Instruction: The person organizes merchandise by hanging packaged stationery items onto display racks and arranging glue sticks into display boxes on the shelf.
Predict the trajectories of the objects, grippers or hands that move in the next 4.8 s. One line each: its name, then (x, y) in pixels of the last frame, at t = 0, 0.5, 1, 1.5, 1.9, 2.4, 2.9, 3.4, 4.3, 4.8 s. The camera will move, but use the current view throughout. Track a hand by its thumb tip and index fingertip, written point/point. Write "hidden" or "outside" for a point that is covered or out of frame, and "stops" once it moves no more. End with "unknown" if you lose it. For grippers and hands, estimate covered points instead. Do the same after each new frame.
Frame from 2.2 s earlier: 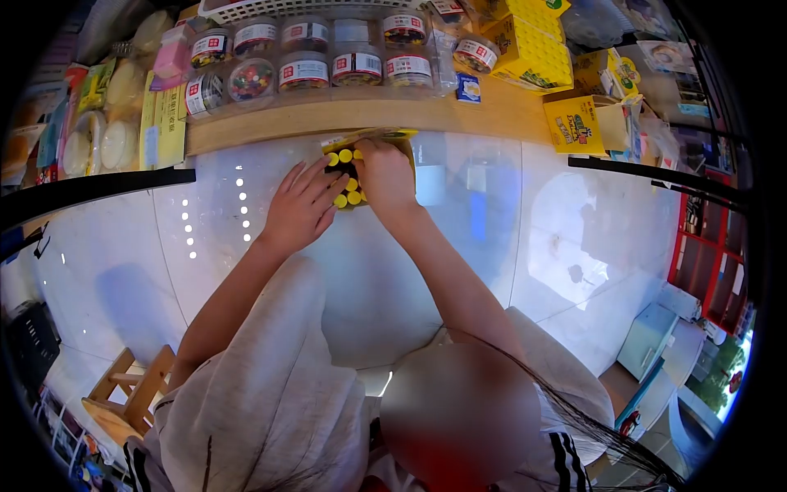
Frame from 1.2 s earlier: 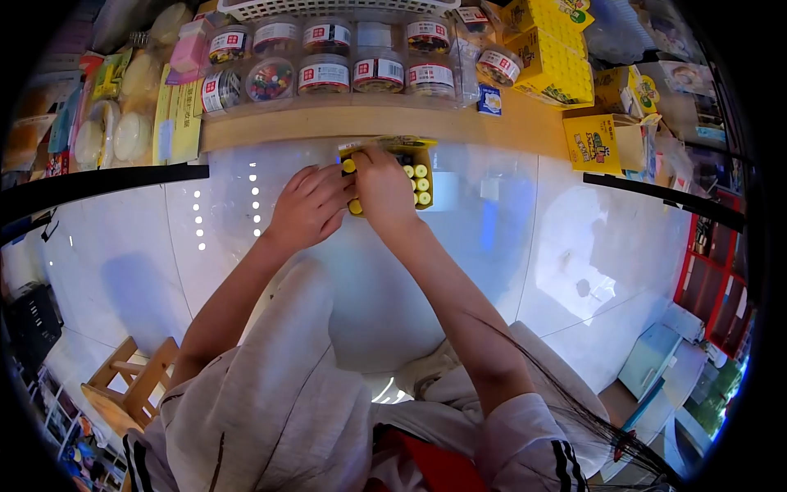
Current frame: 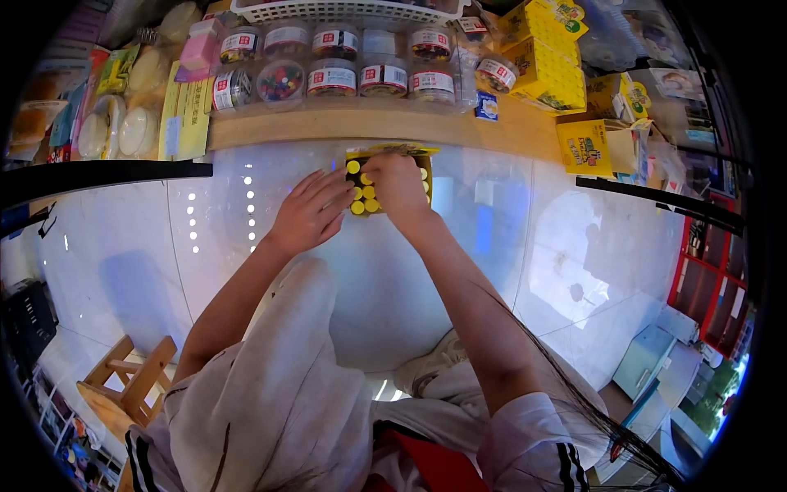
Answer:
partly filled yellow glue stick box: (384, 182) (393, 180) (393, 180) (387, 186) (390, 194) (559, 134) (553, 148) (551, 139) (578, 133) (584, 132)
yellow box of liquid glue bottles: (596, 145) (596, 145) (596, 145) (596, 145) (596, 145) (596, 145) (599, 141) (586, 241) (584, 243) (572, 240)
yellow glue stick: (353, 166) (350, 171) (351, 187) hidden hidden hidden hidden hidden hidden hidden
left hand: (338, 212)/(352, 194) (337, 223)/(355, 205) (333, 224)/(354, 206) (341, 187)/(328, 160) (368, 203)/(357, 173) (545, 122)/(533, 113) (534, 145)/(529, 105) (551, 118)/(531, 104) (557, 158)/(588, 160) (542, 177)/(576, 169)
right hand: (373, 173)/(367, 170) (354, 181)/(352, 164) (355, 187)/(355, 183) (418, 171)/(434, 149) (431, 197)/(437, 183) (595, 141)/(581, 148) (596, 170)/(595, 169) (576, 249)/(577, 251) (561, 258)/(582, 250) (551, 246)/(560, 248)

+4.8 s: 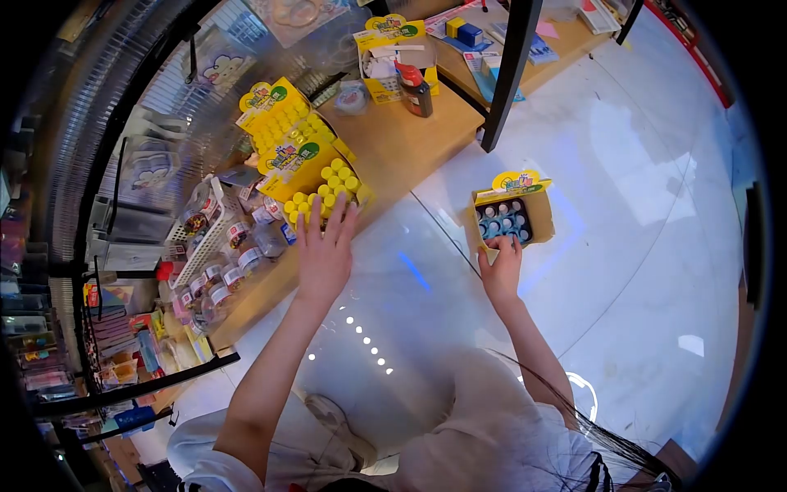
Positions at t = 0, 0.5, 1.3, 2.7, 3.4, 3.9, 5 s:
partly filled yellow glue stick box: (314, 183) (322, 177) (324, 177) (363, 292) stops
yellow box of liquid glue bottles: (510, 216) (508, 210) (510, 212) (542, 197) stops
dark bottle with red cap: (414, 91) (414, 91) (414, 91) (414, 78) (563, 189) (560, 183) (537, 198)
small clear round plastic pack: (350, 97) (350, 97) (350, 97) (350, 97) (363, 96) (364, 102) (583, 221)
left hand: (341, 244)/(353, 207) (339, 223)/(358, 185) (335, 226)/(321, 182) (370, 319)/(360, 298) (367, 113)/(356, 93) (369, 115)/(351, 97) (293, 239)/(291, 219)
right hand: (480, 252)/(490, 246) (477, 243)/(484, 237) (480, 248)/(491, 229) (409, 92)/(423, 68) (573, 199)/(573, 179) (573, 191)/(570, 170) (577, 226)/(589, 210)

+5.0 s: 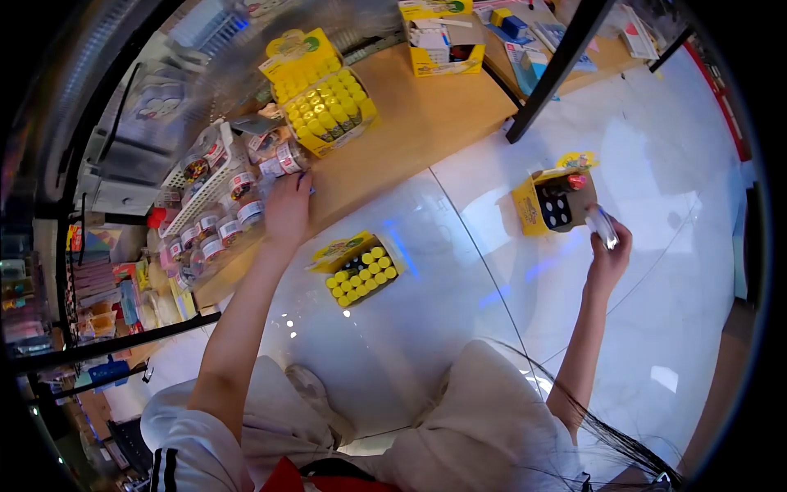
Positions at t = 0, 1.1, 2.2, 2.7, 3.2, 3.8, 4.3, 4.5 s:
yellow box of liquid glue bottles: (556, 199) (556, 199) (540, 197) (544, 213) (541, 215) (538, 213) (538, 226) (543, 219)
small clear round plastic pack: (603, 228) hidden hidden (516, 207) stops
small blue packet: (307, 187) (555, 205) (519, 237) stops
yellow box of white packets: (444, 39) (444, 39) (444, 39) (441, 39) (461, 58) (485, 80) (486, 83) (495, 79)
left hand: (302, 197)/(302, 176) (550, 202)/(561, 191) (517, 196)/(517, 179) (419, 62)/(420, 37) (444, 85)/(446, 66) (462, 112)/(465, 92) (462, 114)/(465, 93) (476, 166)/(480, 106)
right hand: (594, 232)/(608, 218) (602, 219)/(614, 210) (566, 229)/(565, 215) (577, 237)/(576, 225) (574, 237)/(575, 225) (571, 244)/(569, 230) (571, 253)/(569, 238) (574, 254)/(570, 235)

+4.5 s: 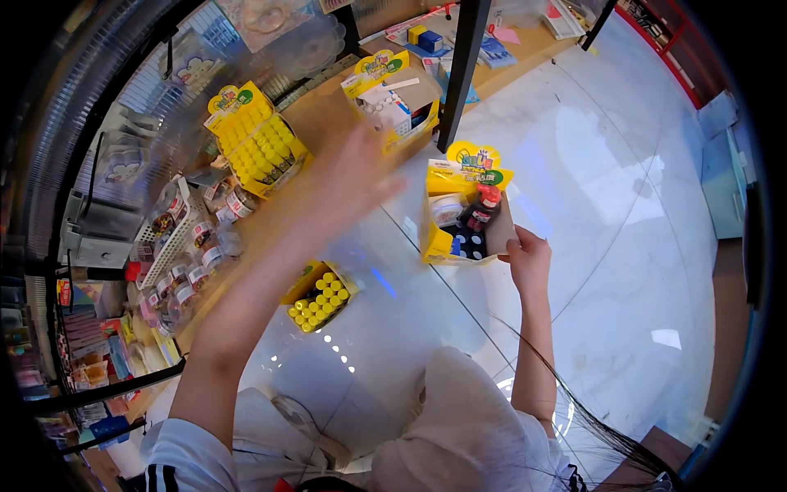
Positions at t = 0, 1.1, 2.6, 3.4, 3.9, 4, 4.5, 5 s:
yellow box of liquid glue bottles: (469, 215) (288, 94) (356, 48) (349, 53) stops
full yellow tray of glue sticks: (267, 154) (267, 154) (267, 154) (281, 154) (346, 146) (348, 146) (341, 147) (341, 147)
full yellow glue stick box with header card: (240, 114) (240, 114) (240, 114) (240, 114) (240, 114) (240, 114) (240, 114) (268, 113)
left hand: (390, 181)/(383, 126) (265, 101)/(245, 96) (344, 70)/(331, 66) (277, 190)/(255, 152) (338, 184)/(319, 140) (339, 183)/(320, 137) (311, 158)/(283, 124) (274, 142)/(262, 108)
right hand: (512, 242)/(506, 225) (455, 184)/(442, 174) (386, 133)/(394, 123) (356, 221)/(361, 194) (369, 231)/(374, 205) (372, 230)/(378, 204) (381, 232)/(388, 206) (395, 234)/(398, 211)

